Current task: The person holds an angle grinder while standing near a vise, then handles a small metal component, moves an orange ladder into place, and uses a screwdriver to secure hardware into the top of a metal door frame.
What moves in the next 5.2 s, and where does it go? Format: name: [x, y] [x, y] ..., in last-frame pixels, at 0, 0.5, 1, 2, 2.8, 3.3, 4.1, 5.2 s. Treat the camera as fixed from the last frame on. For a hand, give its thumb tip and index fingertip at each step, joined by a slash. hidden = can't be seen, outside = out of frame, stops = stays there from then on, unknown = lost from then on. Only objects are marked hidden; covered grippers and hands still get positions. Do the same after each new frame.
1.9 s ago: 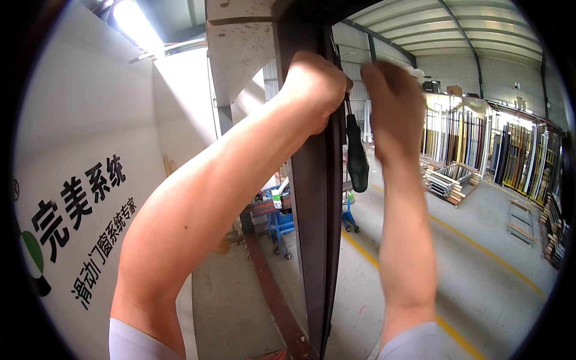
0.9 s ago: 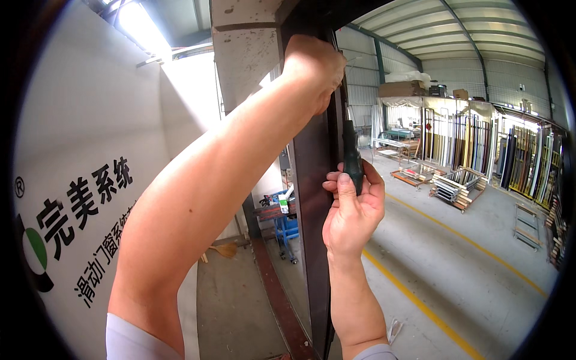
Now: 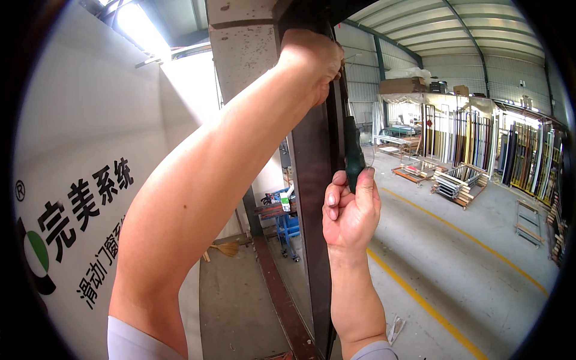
left hand: [338, 51]/[337, 60] [338, 51]/[338, 64] [329, 69]/[330, 67] [310, 71]/[322, 58] [318, 72]/[328, 57] [317, 69]/[328, 58] [335, 64]/[337, 61] [334, 34]/[340, 29]
right hand: [373, 170]/[354, 178] [377, 169]/[341, 166] [373, 170]/[346, 167] [369, 172]/[340, 178] [357, 172]/[346, 173] [379, 171]/[347, 178] [367, 165]/[348, 156] [359, 150]/[349, 129]

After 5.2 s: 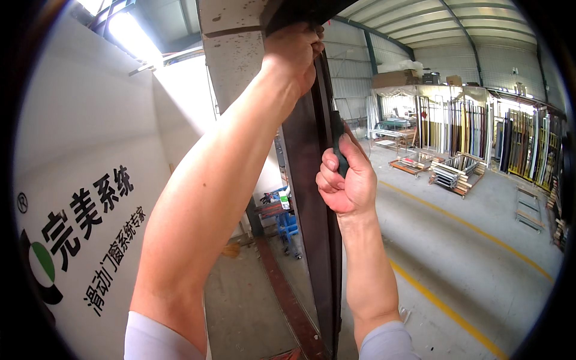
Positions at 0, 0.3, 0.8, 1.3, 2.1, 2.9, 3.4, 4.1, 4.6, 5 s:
screwdriver with dark green handle: [336, 116] [340, 118] [346, 117] [353, 119] [348, 116] [338, 116] [337, 117] [347, 117] stops
left hand: [319, 36]/[325, 31] [319, 35]/[325, 30] [314, 28]/[320, 25] [311, 24]/[317, 21] [318, 24]/[314, 22] [313, 28]/[317, 25] [317, 39]/[322, 34] [339, 58]/[347, 53] [330, 28]/[325, 19] [323, 31]/[325, 22]
right hand: [347, 141]/[338, 123] [350, 142]/[343, 121] [349, 143]/[350, 123] [354, 147]/[358, 126] [346, 145]/[356, 126] [335, 144]/[351, 121] [335, 142]/[350, 122] [345, 143]/[355, 122] [344, 141]/[348, 126] [355, 161]/[362, 147]

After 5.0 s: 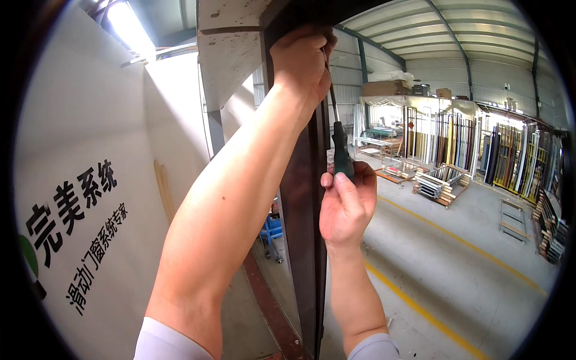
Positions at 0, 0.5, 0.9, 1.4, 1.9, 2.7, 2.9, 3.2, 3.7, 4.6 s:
screwdriver with dark green handle: [338, 129] [328, 130] [335, 129] [334, 129] [334, 128] [331, 131] [327, 128] stops
left hand: [322, 37]/[324, 27] [318, 36]/[314, 26] [318, 37]/[318, 26] [318, 37]/[317, 26] [323, 35]/[322, 25] [319, 42]/[322, 33] [318, 42]/[321, 34] [319, 41]/[319, 34] [316, 41]/[314, 34] [315, 38]/[306, 28]
right hand: [344, 174]/[352, 159] [355, 169]/[336, 161] [356, 174]/[337, 171] [352, 175]/[338, 174] [336, 156]/[341, 139] [336, 158]/[333, 142] [335, 154]/[329, 139] [342, 152]/[320, 143] [327, 151]/[316, 150] [345, 174]/[330, 172]

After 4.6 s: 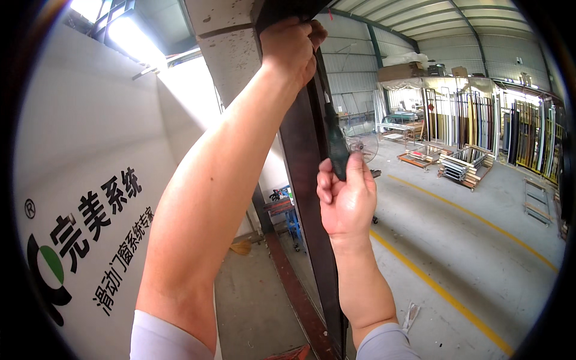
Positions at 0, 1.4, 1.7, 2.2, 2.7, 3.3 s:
right hand: [354, 153]/[340, 153] [341, 152]/[351, 139] [366, 148]/[346, 141] [365, 147]/[342, 149] [358, 142]/[350, 142] [348, 133]/[338, 134]

